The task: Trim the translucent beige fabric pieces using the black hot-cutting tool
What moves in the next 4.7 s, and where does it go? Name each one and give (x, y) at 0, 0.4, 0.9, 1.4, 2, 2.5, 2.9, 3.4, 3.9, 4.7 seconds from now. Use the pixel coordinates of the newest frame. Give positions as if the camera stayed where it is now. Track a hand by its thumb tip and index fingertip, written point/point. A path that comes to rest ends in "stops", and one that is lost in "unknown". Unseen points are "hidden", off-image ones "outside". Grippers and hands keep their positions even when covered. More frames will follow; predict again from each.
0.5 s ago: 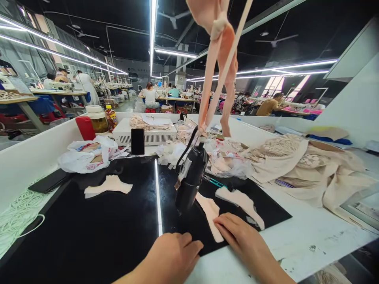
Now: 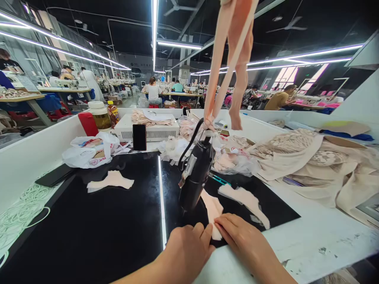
translucent mesh fabric piece: (213, 211) (213, 210) (214, 211) (215, 217) (216, 225) (192, 243) (165, 266) (137, 256) (129, 252) (141, 233)
left hand: (210, 249)/(208, 226) (211, 249)/(209, 225) (212, 248)/(213, 222) (211, 249)/(213, 235) (213, 247)/(209, 241) (194, 224)/(201, 235) (175, 240)/(175, 241) (141, 232)/(139, 238) (131, 230)/(131, 233) (135, 225)/(145, 225)
right hand: (220, 222)/(215, 224) (220, 220)/(215, 225) (220, 223)/(215, 227) (221, 221)/(220, 225) (238, 178)/(236, 179) (225, 249)/(214, 245) unknown

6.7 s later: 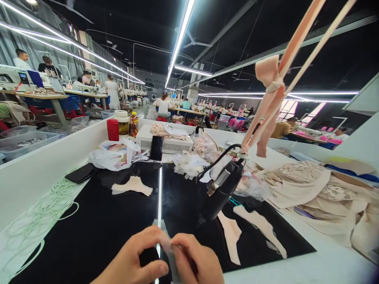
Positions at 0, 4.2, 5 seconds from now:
translucent beige fabric piece: (166, 244) (143, 256) (155, 230)
left hand: (170, 263)/(172, 258) (166, 241)/(162, 253) (154, 231)/(155, 228)

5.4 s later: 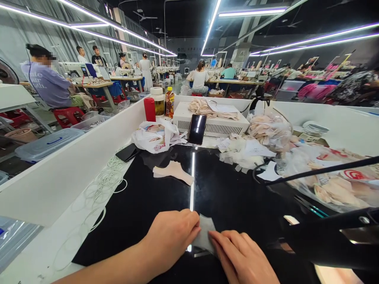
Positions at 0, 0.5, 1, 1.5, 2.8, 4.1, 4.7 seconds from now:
black hot-cutting tool: (340, 239) (340, 239) (340, 239) (340, 239) (362, 236) (292, 196) (282, 194)
translucent mesh fabric piece: (204, 234) (204, 234) (203, 234) (208, 232) (219, 249) stops
translucent beige fabric piece: (204, 235) (203, 235) (203, 235) (208, 232) (219, 249) stops
left hand: (195, 226)/(191, 231) (195, 227)/(191, 231) (193, 225)/(190, 232) (214, 245)/(211, 237) (226, 275)/(213, 246) stops
right hand: (218, 245)/(210, 234) (217, 245)/(209, 235) (218, 245)/(209, 235) (217, 245)/(210, 238) (297, 207)/(342, 188) (242, 192)/(262, 180) (236, 191)/(252, 178)

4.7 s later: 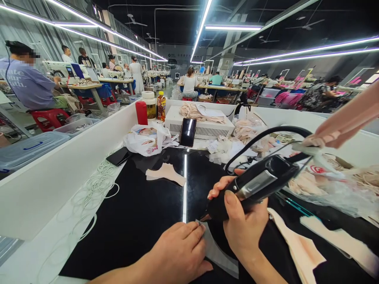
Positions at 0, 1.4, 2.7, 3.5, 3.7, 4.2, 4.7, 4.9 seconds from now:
black hot-cutting tool: (256, 185) (355, 262) (353, 261) (346, 251) (347, 252) (354, 264) (308, 218) (281, 215)
translucent mesh fabric piece: (210, 245) (213, 248) (198, 234) (198, 233) (198, 233) (198, 234) (203, 244) (200, 241)
translucent beige fabric piece: (210, 245) (213, 249) (198, 234) (198, 233) (198, 233) (198, 234) (203, 244) (200, 241)
left hand: (216, 269)/(203, 245) (207, 252)/(209, 249) (229, 267)/(226, 274) (230, 269)/(227, 274) (229, 268)/(227, 274) (230, 271)/(228, 273) (183, 250)/(187, 238) (171, 254)/(174, 239)
right hand: (223, 188)/(236, 175) (304, 266)/(309, 233) (300, 264)/(309, 232) (306, 256)/(315, 229) (300, 252)/(311, 227) (307, 264)/(313, 233) (262, 236)/(282, 210) (227, 227)/(248, 211)

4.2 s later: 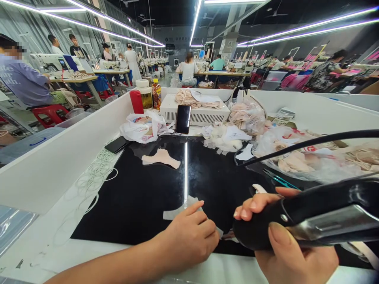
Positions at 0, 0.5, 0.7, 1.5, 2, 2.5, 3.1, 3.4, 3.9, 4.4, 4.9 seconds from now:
black hot-cutting tool: (314, 218) (279, 185) (248, 183) (201, 178) (198, 182) (224, 175) (239, 167) (234, 167) (232, 172) (227, 172) (225, 177)
translucent mesh fabric piece: (189, 207) (192, 213) (190, 212) (177, 216) (174, 218) (188, 213) (192, 213) (191, 213) (191, 215) stops
translucent beige fabric piece: (189, 207) (192, 213) (190, 212) (177, 216) (174, 218) (188, 213) (192, 213) (191, 213) (191, 215) stops
left hand: (214, 234)/(214, 236) (174, 219)/(178, 210) (164, 223)/(167, 211) (160, 209)/(167, 205) (160, 208)/(167, 206) (159, 215)/(171, 218) (181, 226)/(194, 203) (180, 236)/(193, 202) (179, 245)/(196, 202) (179, 244)/(197, 202) (180, 244)/(197, 199)
right hand: (267, 215)/(278, 193) (231, 195)/(252, 175) (201, 190)/(220, 177) (168, 184)/(184, 169) (169, 189)/(182, 174) (194, 174)/(214, 161) (203, 168)/(222, 159) (198, 171)/(216, 159) (198, 172)/(215, 162) (197, 171)/(214, 162) (195, 178)/(210, 167)

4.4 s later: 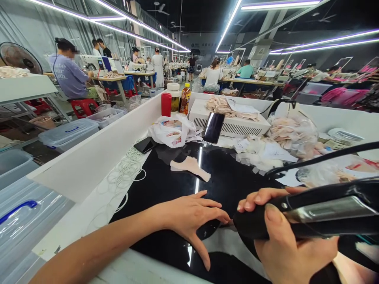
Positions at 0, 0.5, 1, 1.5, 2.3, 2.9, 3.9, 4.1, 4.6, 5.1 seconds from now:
black hot-cutting tool: (317, 213) (317, 220) (318, 229) (371, 225) (346, 216) (358, 230) (378, 256) (374, 255) outside outside
translucent mesh fabric piece: (227, 241) (225, 242) (217, 242) (226, 235) (221, 231) (221, 232) (221, 233) (221, 233) (221, 233) (232, 241)
translucent beige fabric piece: (227, 241) (225, 242) (217, 242) (226, 235) (221, 231) (221, 232) (221, 233) (221, 233) (221, 233) (232, 241)
left hand: (213, 275)/(235, 227) (212, 274)/(235, 223) (212, 276)/(238, 222) (207, 246)/(204, 239) (231, 258)/(232, 223) (235, 283)/(232, 225) (236, 283)/(234, 228) outside/(234, 229) outside/(235, 228) (223, 237)/(224, 243)
right hand: (259, 197)/(284, 191) (259, 207)/(281, 197) (249, 219)/(269, 204) (296, 205)/(324, 197) (278, 203)/(308, 195) (282, 213)/(306, 203) (295, 235)/(319, 220) (289, 228)/(314, 217) (311, 257)/(330, 234) (340, 238)/outside

